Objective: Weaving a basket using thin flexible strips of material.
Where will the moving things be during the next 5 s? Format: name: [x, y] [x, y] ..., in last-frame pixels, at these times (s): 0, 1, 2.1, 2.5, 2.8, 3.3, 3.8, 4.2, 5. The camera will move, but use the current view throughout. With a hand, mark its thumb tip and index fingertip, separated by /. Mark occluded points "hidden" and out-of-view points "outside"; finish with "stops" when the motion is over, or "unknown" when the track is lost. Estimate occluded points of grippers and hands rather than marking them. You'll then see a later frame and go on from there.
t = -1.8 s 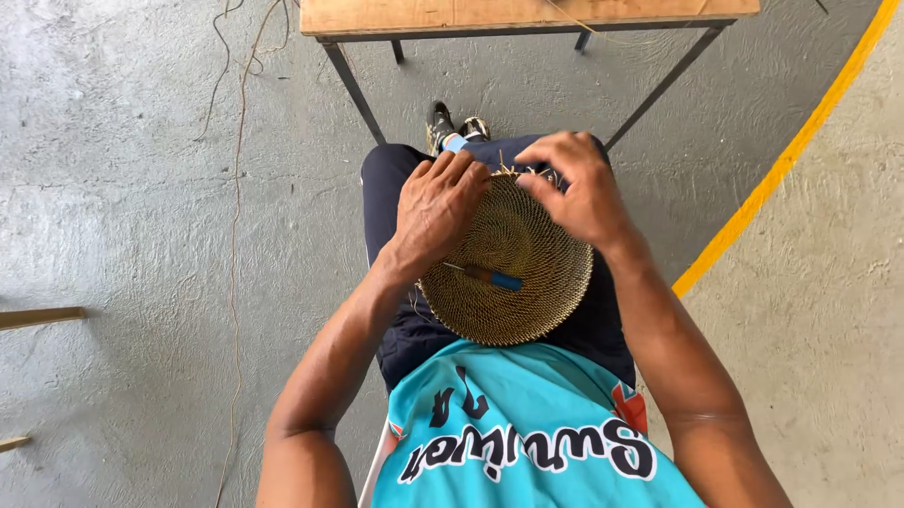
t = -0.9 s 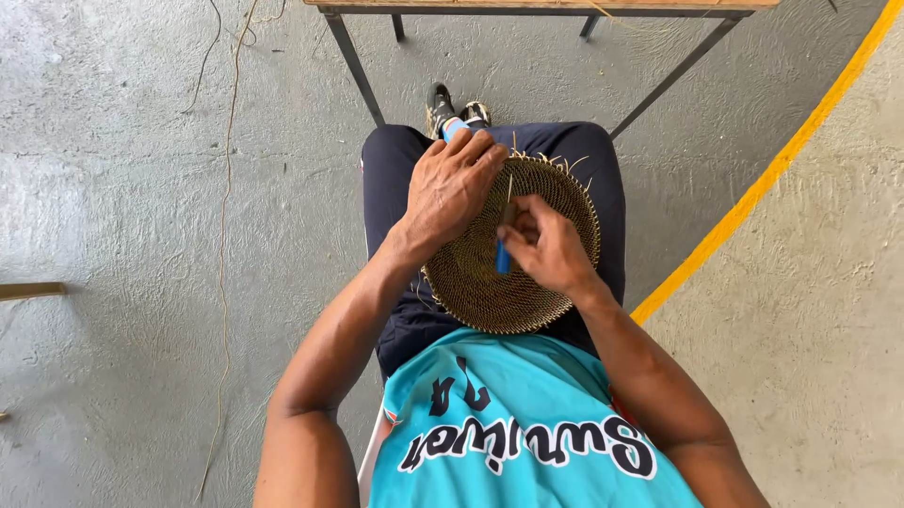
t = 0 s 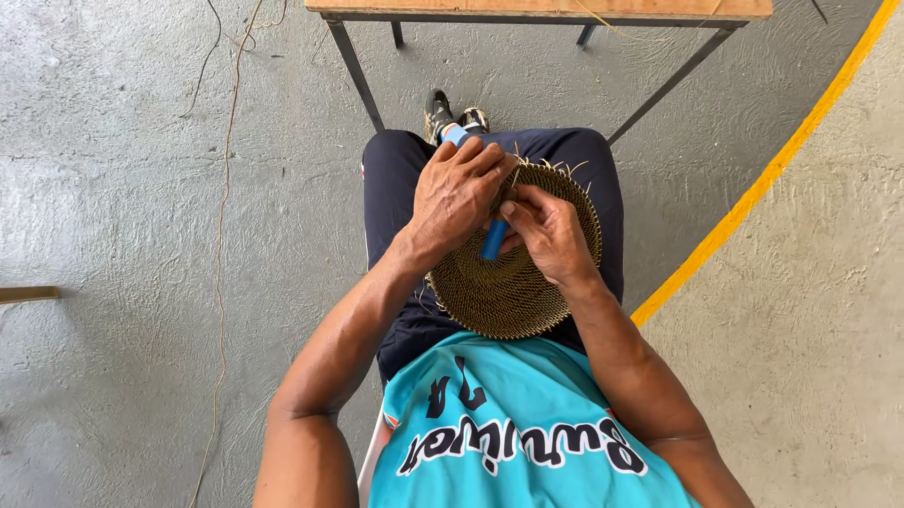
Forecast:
round woven basket: [514, 251] [495, 244] [500, 236] [501, 230] [501, 226] [506, 186] stops
blue-handled awl: [500, 226] [475, 194] stops
small dark knife: hidden outside outside [484, 139] [513, 94] [546, 20] outside outside outside
thin pale weaving strip: hidden hidden hidden hidden hidden hidden hidden outside [378, 13]
left hand: [501, 199]/[511, 158] [471, 163]/[477, 157] [472, 163]/[472, 150] [470, 147]/[470, 134] [466, 140]/[465, 127] [419, 53]/[400, 6] [428, 21]/[420, 13] outside [149, 101]/[180, 114]
right hand: [507, 205]/[495, 195] outside outside [489, 138]/[475, 116] [511, 98]/[504, 82] [551, 28]/outside outside outside outside

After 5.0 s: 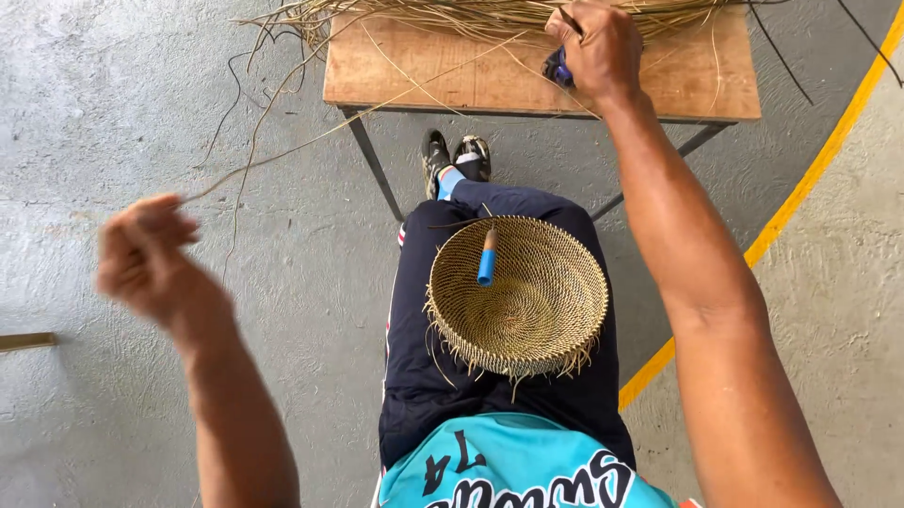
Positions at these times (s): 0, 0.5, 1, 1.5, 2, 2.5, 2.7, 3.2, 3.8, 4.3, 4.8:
small dark knife: [571, 21] [560, 114] [604, 208] [588, 244] [557, 251] [577, 255] [585, 252] [571, 261] [581, 267] [555, 274] [624, 281]
thin pale weaving strip: [370, 110] [124, 165] [513, 231] [530, 223] [549, 246] [555, 265] [557, 266] [556, 270] [554, 277] [540, 267] [414, 306]
left hand: [141, 211]/[172, 219] [159, 287]/[180, 289] [508, 237]/[508, 227] [519, 229]/[533, 238] [535, 247]/[549, 270] [537, 264]/[548, 287] [537, 268]/[547, 288] [539, 272]/[550, 291] [536, 277]/[546, 297] [535, 273]/[529, 272] [520, 275]/[513, 261]
right hand: [549, 25]/[555, 21] [522, 119]/[520, 128] [608, 203]/[563, 210] [596, 224]/[560, 231] [566, 252]/[557, 230] [583, 258]/[585, 239] [589, 257]/[591, 239] [578, 266]/[577, 247] [586, 269]/[585, 256] [561, 290]/[549, 253] [627, 236]/[623, 213]

